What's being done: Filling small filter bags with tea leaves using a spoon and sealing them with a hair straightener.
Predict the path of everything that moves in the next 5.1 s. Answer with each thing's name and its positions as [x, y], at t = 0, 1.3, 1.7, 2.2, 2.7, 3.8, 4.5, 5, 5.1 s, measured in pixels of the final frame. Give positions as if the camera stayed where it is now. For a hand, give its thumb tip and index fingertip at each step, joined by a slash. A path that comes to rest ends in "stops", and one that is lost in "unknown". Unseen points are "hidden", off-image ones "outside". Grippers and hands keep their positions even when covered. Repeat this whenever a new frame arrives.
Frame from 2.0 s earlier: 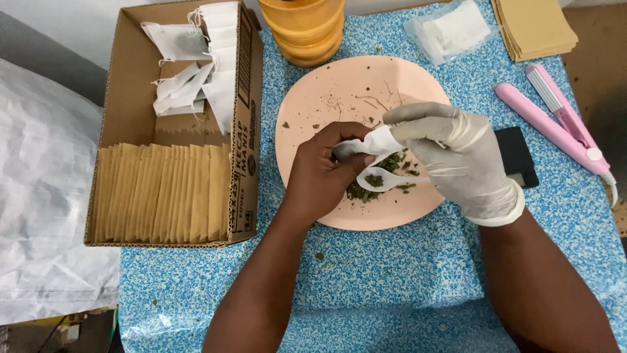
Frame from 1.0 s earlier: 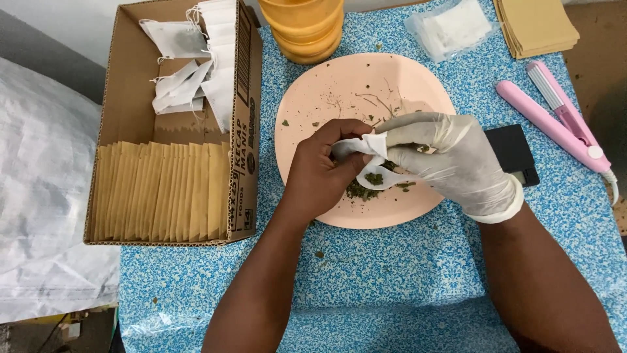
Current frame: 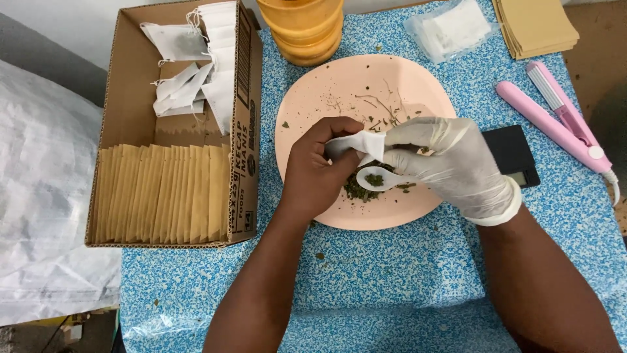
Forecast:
white filter bag with tea leaves: [359, 146] [360, 146] [360, 145] [362, 144] [366, 140] [348, 125] [361, 135] [365, 138] [366, 138]
left hand: [357, 150]/[358, 127] [369, 152]/[366, 129] [371, 153]/[364, 130] [371, 154]/[364, 129] [366, 150]/[360, 126] [343, 132]/[337, 116] [352, 139]/[346, 130] [359, 141]/[356, 132] [357, 140]/[356, 134]
right hand: [376, 159]/[375, 141] [376, 149]/[374, 140] [371, 151]/[371, 139] [376, 150]/[373, 137] [387, 138]/[393, 124] [431, 94]/[433, 71] [377, 140]/[384, 116] [377, 145]/[388, 137] [379, 141]/[391, 130]

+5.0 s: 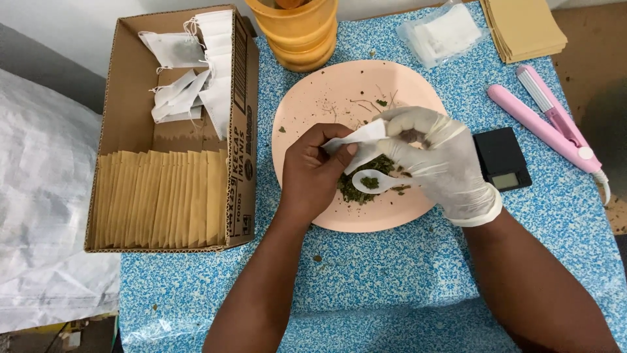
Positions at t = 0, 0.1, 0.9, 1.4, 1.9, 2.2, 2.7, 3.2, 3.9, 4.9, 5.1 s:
white filter bag with tea leaves: [359, 142] [360, 142] [364, 141] [363, 139] [363, 146] [364, 148] [364, 148] [364, 146] [360, 176] [347, 171] [349, 170]
left hand: [353, 145]/[350, 136] [352, 144]/[350, 138] [356, 148]/[345, 123] [351, 143]/[340, 121] [363, 151]/[356, 136] [367, 154]/[358, 143] [361, 149]/[358, 142] [355, 144]/[355, 139] [380, 187]/[385, 147] [362, 166]/[368, 147] [356, 162]/[368, 149]
right hand: [371, 149]/[381, 141] [373, 145]/[384, 134] [372, 147]/[380, 136] [367, 146]/[377, 132] [357, 159]/[370, 142] [355, 158]/[363, 145] [360, 157]/[372, 146] [359, 153]/[366, 138] [375, 158]/[365, 181] [381, 165]/[368, 167] [378, 166]/[378, 165]

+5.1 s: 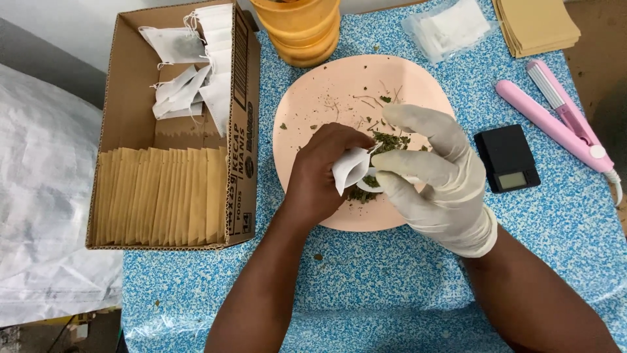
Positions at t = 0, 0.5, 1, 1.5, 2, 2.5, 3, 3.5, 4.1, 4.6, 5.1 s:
white filter bag with tea leaves: [351, 168] [347, 168] [354, 174] [358, 167] [363, 164] [370, 143] [367, 147] [363, 143] [353, 142] [357, 147] [362, 148]
left hand: [358, 160]/[371, 147] [361, 161]/[371, 145] [358, 175]/[374, 152] [356, 179]/[381, 153] [361, 178]/[380, 145] [369, 166]/[365, 146] [369, 165]/[363, 155] [368, 160]/[360, 144] [358, 153]/[349, 140] [362, 158]/[356, 143] [368, 163]/[361, 146]
right hand: [380, 165]/[381, 164] [370, 167]/[351, 165] [368, 161]/[366, 173] [367, 165]/[371, 164] [371, 160]/[361, 160] [379, 159]/[376, 137] [374, 159]/[372, 140] [372, 154]/[369, 138] [397, 144]/[380, 140] [381, 156]/[376, 139] [380, 156]/[374, 138]

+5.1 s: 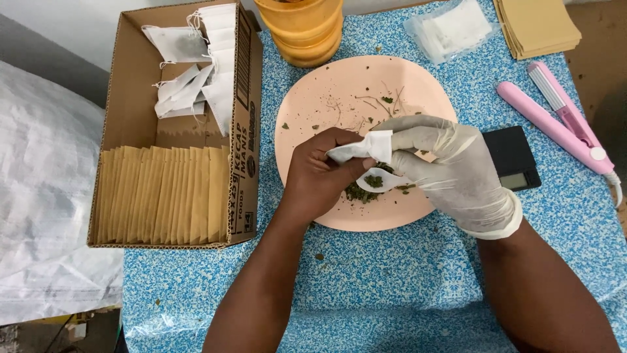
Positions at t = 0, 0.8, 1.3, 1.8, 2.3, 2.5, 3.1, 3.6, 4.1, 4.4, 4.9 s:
white filter bag with tea leaves: [363, 148] [342, 116] [368, 129] [380, 137] [366, 129] [367, 125] [368, 129] [371, 126] [371, 137] [373, 141] [367, 144]
left hand: [369, 163]/[363, 145] [334, 129]/[332, 117] [366, 152]/[360, 124] [372, 155]/[375, 129] [351, 140]/[355, 126] [351, 139]/[353, 123] [372, 158]/[364, 126] [366, 153]/[364, 129] [362, 148]/[359, 139] [375, 159]/[370, 133] [358, 144]/[354, 138]
right hand: [382, 156]/[376, 137] [419, 115]/[417, 99] [393, 137]/[400, 104] [398, 132]/[404, 104] [400, 128]/[406, 96] [388, 136]/[395, 96] [398, 132]/[403, 96] [394, 137]/[402, 94] [389, 144]/[404, 94] [385, 150]/[398, 100] [398, 133]/[406, 92]

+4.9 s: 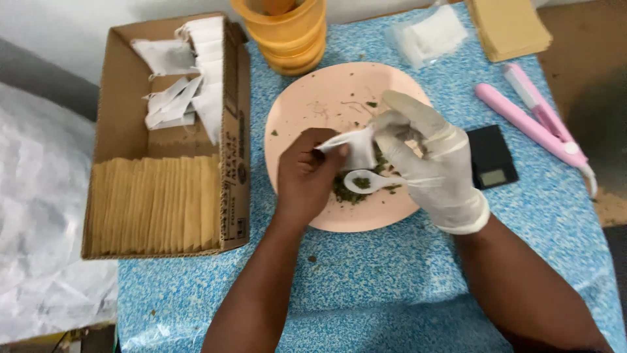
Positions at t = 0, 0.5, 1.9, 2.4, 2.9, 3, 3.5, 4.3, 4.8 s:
white filter bag with tea leaves: [353, 147] [341, 147] [345, 149] [393, 162] [488, 167] [502, 169] [501, 173] [505, 180] [490, 181]
left hand: [344, 148]/[340, 142] [334, 144]/[334, 138] [333, 145]/[331, 142] [388, 153]/[377, 144] [482, 155]/[473, 148] [479, 155]/[473, 148] [492, 161]/[489, 157] [483, 163]/[486, 162] [468, 158]/[474, 158]
right hand: [381, 135]/[386, 97] [587, 57]/[623, 14] [563, 177]/[546, 156] [536, 182]/[544, 153] [549, 157]/[579, 103] [539, 155]/[559, 112] [522, 163]/[525, 144] [536, 206]/[519, 193] [615, 183]/[616, 162]

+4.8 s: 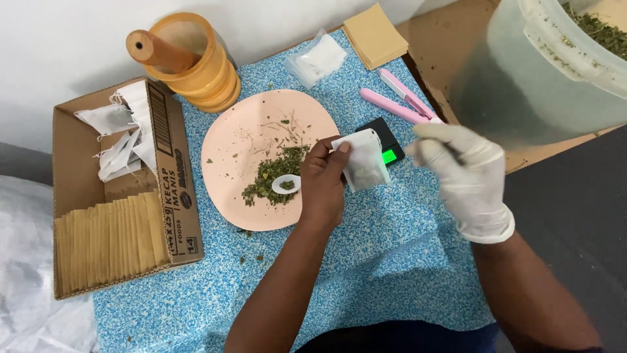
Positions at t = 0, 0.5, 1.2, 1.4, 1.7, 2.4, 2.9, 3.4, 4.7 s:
white filter bag with tea leaves: [363, 159] [370, 164] [371, 167] [369, 166] [359, 150] [365, 153] [381, 121] [375, 129] [376, 132]
left hand: [342, 145]/[350, 144] [354, 148]/[360, 145] [378, 165]/[369, 140] [377, 161]/[365, 138] [361, 146]/[351, 130] [366, 144]/[350, 124] [296, 181]/[280, 156] [256, 200]/[243, 184] [259, 202]/[246, 186]
right hand: [417, 140]/[414, 126] [373, 149]/[379, 128] [371, 153]/[377, 135] [373, 149]/[380, 124] [367, 163]/[378, 134] [373, 164]/[383, 132] [389, 131]/[400, 105] [379, 135]/[391, 111] [411, 117]/[410, 95]

